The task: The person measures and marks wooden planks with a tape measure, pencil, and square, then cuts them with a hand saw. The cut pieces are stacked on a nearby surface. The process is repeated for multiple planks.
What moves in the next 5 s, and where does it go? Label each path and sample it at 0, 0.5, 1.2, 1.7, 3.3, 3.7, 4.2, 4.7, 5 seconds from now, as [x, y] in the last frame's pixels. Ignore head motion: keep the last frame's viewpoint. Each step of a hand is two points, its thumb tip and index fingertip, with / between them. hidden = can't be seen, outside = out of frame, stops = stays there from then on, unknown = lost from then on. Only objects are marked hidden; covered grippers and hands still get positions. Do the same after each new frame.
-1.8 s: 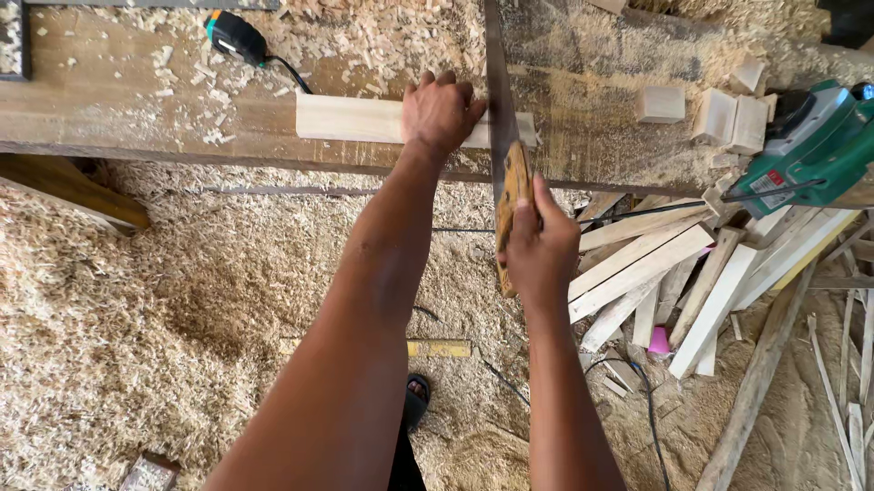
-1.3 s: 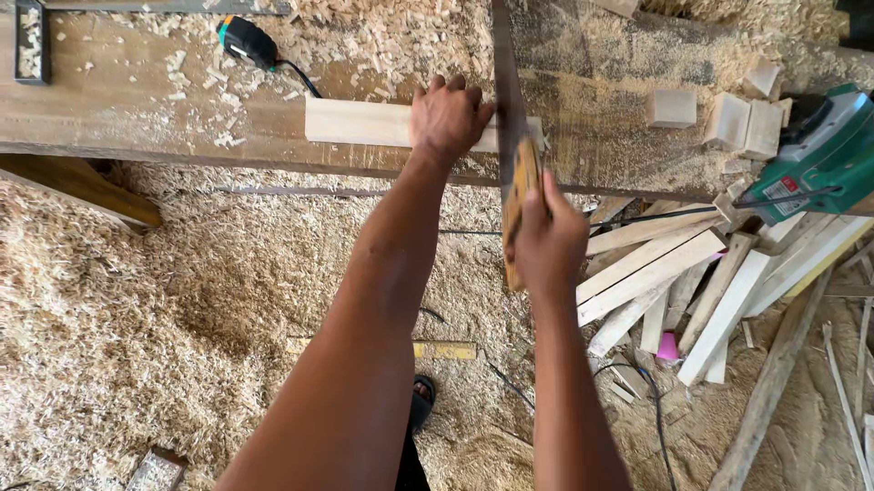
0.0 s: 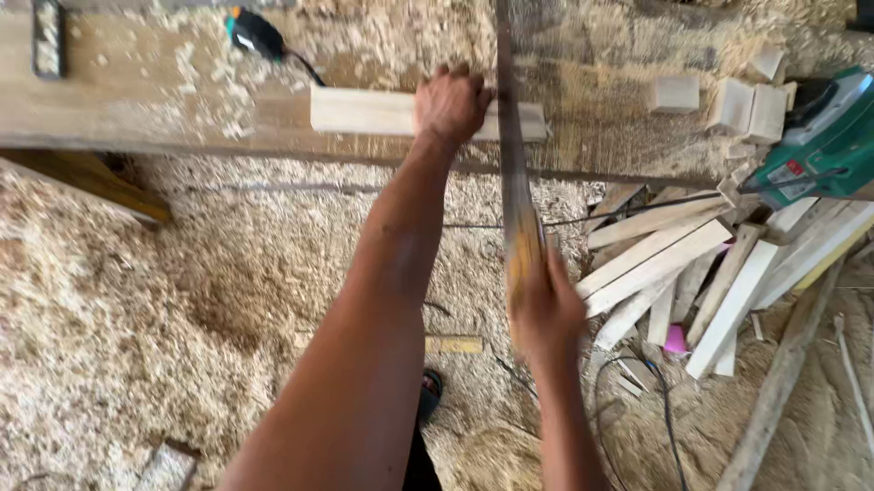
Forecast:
hand saw with wooden handle: [516, 177] [516, 185] [521, 269] [518, 280] [517, 292] [512, 237] [510, 204] [508, 141] [509, 212]
right hand: [549, 269]/[542, 262] [533, 266]/[535, 242] [536, 376]/[544, 343] [540, 399]/[527, 360] [544, 375]/[546, 345] [522, 312]/[525, 292] [515, 300]/[524, 286] [516, 261]/[531, 242] [514, 297]/[524, 270]

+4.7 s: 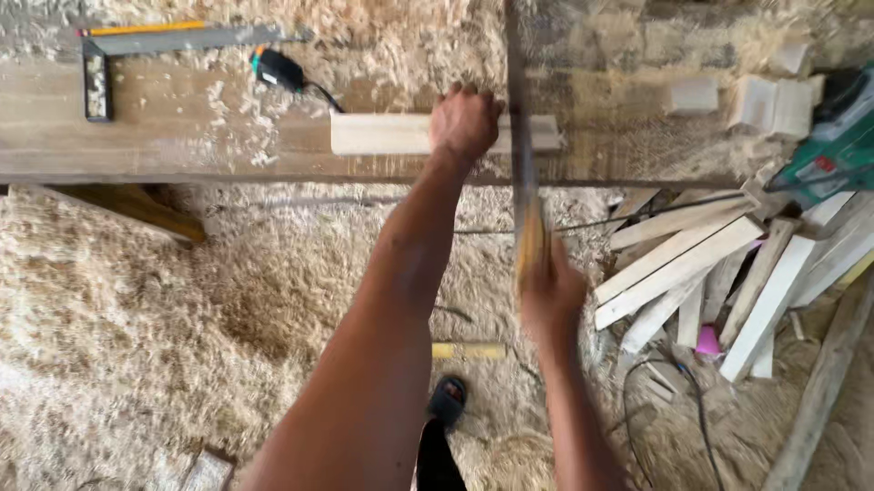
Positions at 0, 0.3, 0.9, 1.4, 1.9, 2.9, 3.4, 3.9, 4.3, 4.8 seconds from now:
hand saw with wooden handle: [523, 150] [527, 221] [523, 154] [526, 210] [528, 241] [534, 278] [535, 282] [534, 282] [523, 114] [540, 297]
left hand: [502, 102]/[491, 105] [503, 111]/[491, 116] [500, 109]/[489, 109] [503, 106]/[490, 108] [502, 109]/[493, 107] [502, 108]/[491, 107] [504, 112]/[490, 112] [501, 110]/[490, 107] [505, 122]/[489, 106] [495, 112]/[489, 111]
right hand: [536, 270]/[550, 249] [535, 305]/[544, 277] [540, 255]/[544, 234] [533, 287]/[537, 271] [543, 327]/[553, 299] [550, 374]/[561, 341] [553, 386]/[557, 355] [551, 359]/[553, 331] [534, 199]/[543, 179] [547, 388]/[564, 355]

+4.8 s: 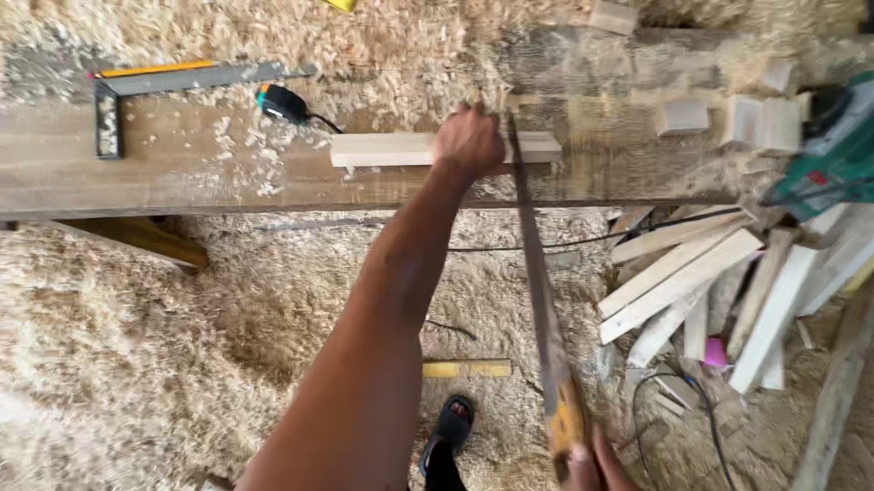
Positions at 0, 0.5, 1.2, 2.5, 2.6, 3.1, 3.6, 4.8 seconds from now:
hand saw with wooden handle: [544, 314] [545, 308] [535, 275] [542, 287] [541, 292] [542, 299] [524, 223] [521, 142]
pale wooden plank: [441, 149] [443, 144] [444, 148] [442, 131] [443, 133] [447, 135] [432, 125] [442, 151]
left hand: [493, 133]/[486, 132] [496, 119]/[489, 129] [493, 136]/[487, 142] [494, 97]/[481, 112] [500, 100]/[484, 118] [500, 104]/[485, 124] [483, 93]/[475, 105] [481, 166]/[495, 135]
right hand: [554, 406]/[570, 372] [571, 384]/[556, 358] [567, 341]/[548, 336] [567, 360]/[567, 333] [565, 371]/[567, 349] [548, 339]/[563, 311] [553, 325]/[562, 299] [543, 234]/[543, 215]

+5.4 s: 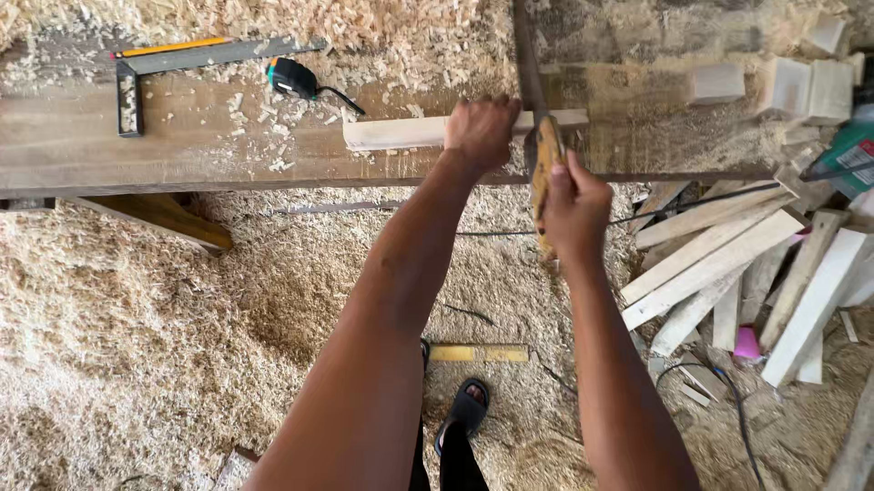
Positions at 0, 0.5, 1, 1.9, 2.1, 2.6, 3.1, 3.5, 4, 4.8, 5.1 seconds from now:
hand saw with wooden handle: [535, 102] [535, 117] [534, 89] [569, 108] stops
pale wooden plank: [459, 130] [439, 132] [441, 133] [499, 85] [493, 68] outside outside outside outside outside outside
left hand: [498, 144]/[515, 109] [498, 147]/[515, 112] [501, 146]/[516, 113] [550, 48]/[535, 35] outside outside outside outside outside outside outside
right hand: [557, 181]/[549, 184] [569, 204]/[556, 199] [550, 159]/[563, 137] [508, 86]/[543, 45] [490, 78]/[534, 24] [422, 70]/outside [176, 61]/[176, 15] [41, 105]/[36, 94] outside outside outside

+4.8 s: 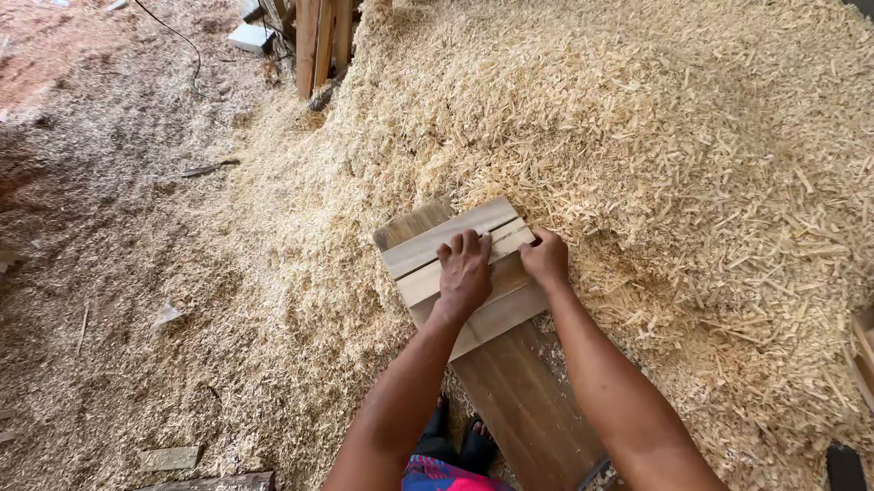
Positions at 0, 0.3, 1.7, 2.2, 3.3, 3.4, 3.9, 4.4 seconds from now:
pale wooden plank: [464, 265] [468, 265] [467, 227] stops
left hand: [488, 269]/[488, 234] [487, 269]/[493, 235] outside outside outside outside outside outside
right hand: [520, 241]/[525, 236] [525, 245]/[523, 236] outside outside outside outside outside outside

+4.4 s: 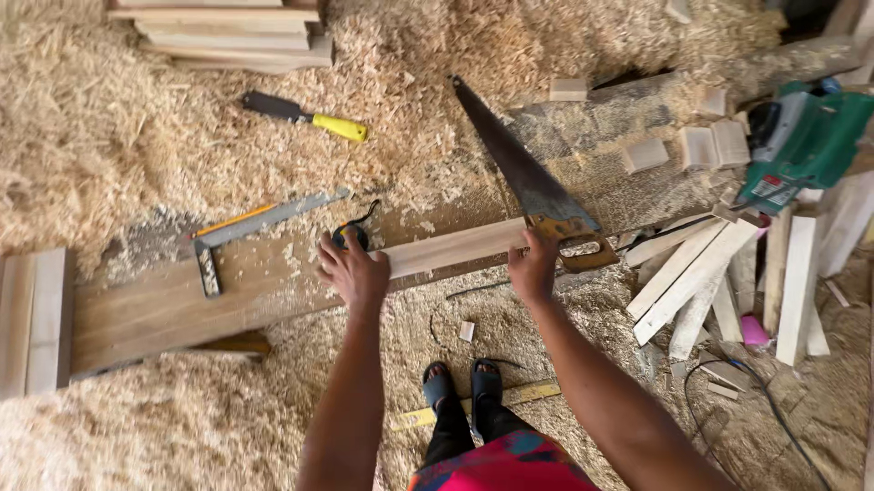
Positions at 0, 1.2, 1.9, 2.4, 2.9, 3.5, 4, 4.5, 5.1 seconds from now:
pale wooden plank: [440, 251] [423, 259] stops
black and teal tape measure: [350, 239] [445, 275] [344, 264] [337, 272] [339, 273] hidden hidden [338, 274] [337, 275]
yellow pencil: [232, 221] [232, 221] [232, 221] [232, 221] [232, 221] [229, 223] [245, 212] [389, 193] [458, 254]
left hand: [376, 254]/[345, 228] [458, 264]/[448, 262] [356, 257]/[358, 254] [361, 266]/[355, 261] [365, 267]/[360, 266] [374, 273]/[367, 261] [381, 280]/[367, 264] [367, 268]/[364, 264] [357, 270]/[352, 267]
right hand: [509, 244]/[518, 227] [475, 259]/[474, 258] [536, 216]/[536, 216] unknown

